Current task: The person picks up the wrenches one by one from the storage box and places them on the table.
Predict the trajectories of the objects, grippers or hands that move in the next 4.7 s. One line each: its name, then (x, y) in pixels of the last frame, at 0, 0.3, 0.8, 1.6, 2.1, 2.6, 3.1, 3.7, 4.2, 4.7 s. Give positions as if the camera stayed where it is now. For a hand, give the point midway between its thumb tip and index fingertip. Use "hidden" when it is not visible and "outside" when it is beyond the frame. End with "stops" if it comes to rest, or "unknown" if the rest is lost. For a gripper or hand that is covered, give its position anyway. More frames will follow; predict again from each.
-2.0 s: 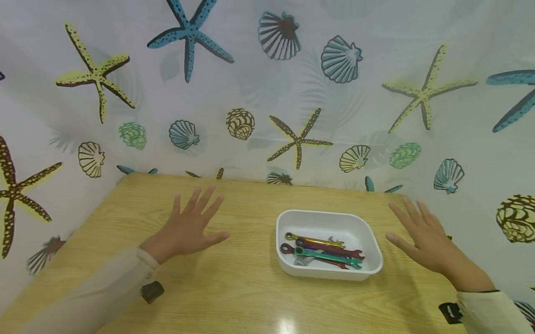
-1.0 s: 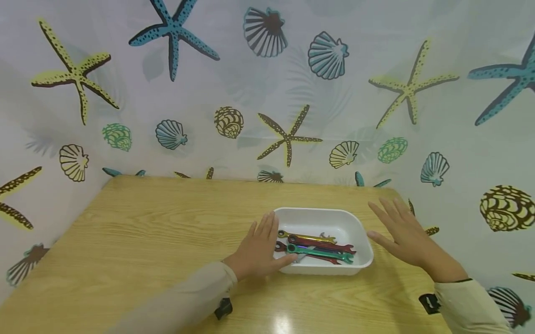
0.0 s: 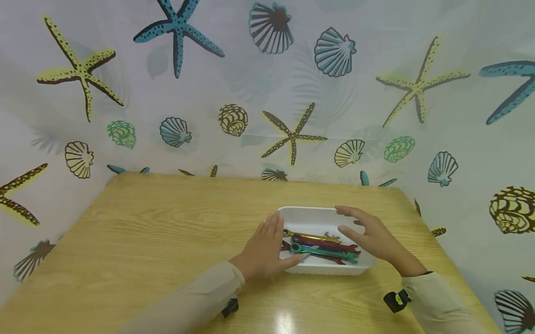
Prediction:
dark red ratchet wrench: (325, 245) (325, 245) (325, 245) (306, 240) (306, 240) (312, 232) (314, 232) (326, 235) (351, 222) (397, 233)
right hand: (335, 215) (317, 224) (305, 227) (303, 232) (304, 234) (306, 227) (308, 227) (311, 216) (339, 198) (384, 206)

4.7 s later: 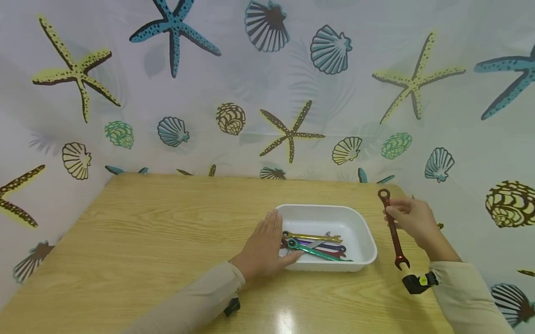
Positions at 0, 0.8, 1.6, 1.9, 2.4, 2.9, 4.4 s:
dark red ratchet wrench: (393, 229) (388, 255) (383, 244) stops
right hand: (382, 203) (378, 232) (372, 223) (370, 223) (369, 222) (369, 223) (366, 218)

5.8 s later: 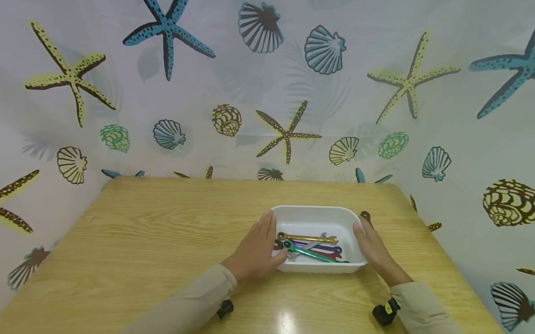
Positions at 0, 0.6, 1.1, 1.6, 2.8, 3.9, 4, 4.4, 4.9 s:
gold ratchet wrench: (308, 238) (308, 238) (308, 238) (308, 238) (288, 242) (296, 232) (304, 232) (331, 221) (377, 220)
right hand: (355, 216) (341, 203) (316, 201) (294, 220) (294, 234) (294, 224) (297, 219) (325, 207) (366, 206)

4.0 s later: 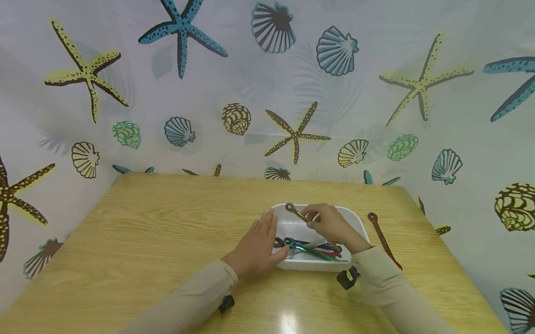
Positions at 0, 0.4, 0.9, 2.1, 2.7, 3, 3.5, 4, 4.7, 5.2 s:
gold ratchet wrench: (313, 227) (341, 218) (386, 219) (396, 243) stops
right hand: (304, 217) (332, 206) (374, 206) (387, 228) (387, 228) (387, 229) (387, 229) (388, 226) (361, 205) (318, 222)

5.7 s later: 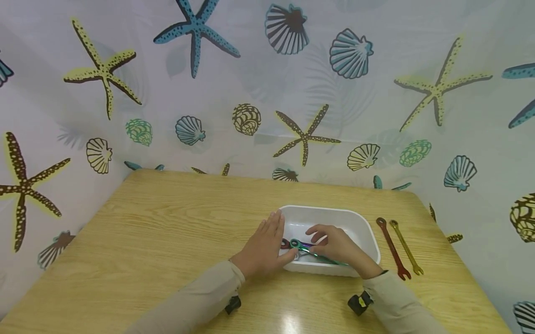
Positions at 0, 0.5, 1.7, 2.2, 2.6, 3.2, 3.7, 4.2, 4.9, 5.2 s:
green ratchet wrench: (320, 255) (312, 251) (312, 251) (324, 246) (334, 230) (373, 214) (410, 225) (422, 245) stops
right hand: (307, 239) (306, 245) (308, 247) (309, 234) (321, 213) (362, 194) (396, 202) (409, 224) stops

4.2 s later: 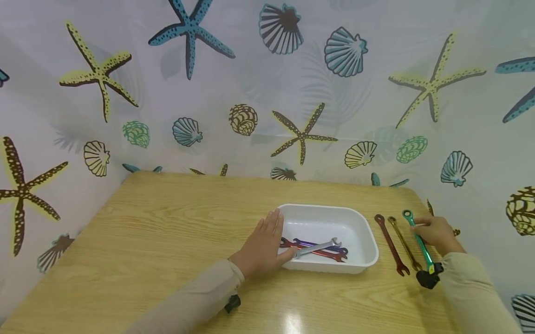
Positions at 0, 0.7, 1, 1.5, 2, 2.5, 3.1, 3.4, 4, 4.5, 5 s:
right hand: (407, 221) (406, 223) (404, 223) (403, 223) (402, 224) (402, 224) (386, 202) (356, 199) (309, 229) (300, 246) (302, 247)

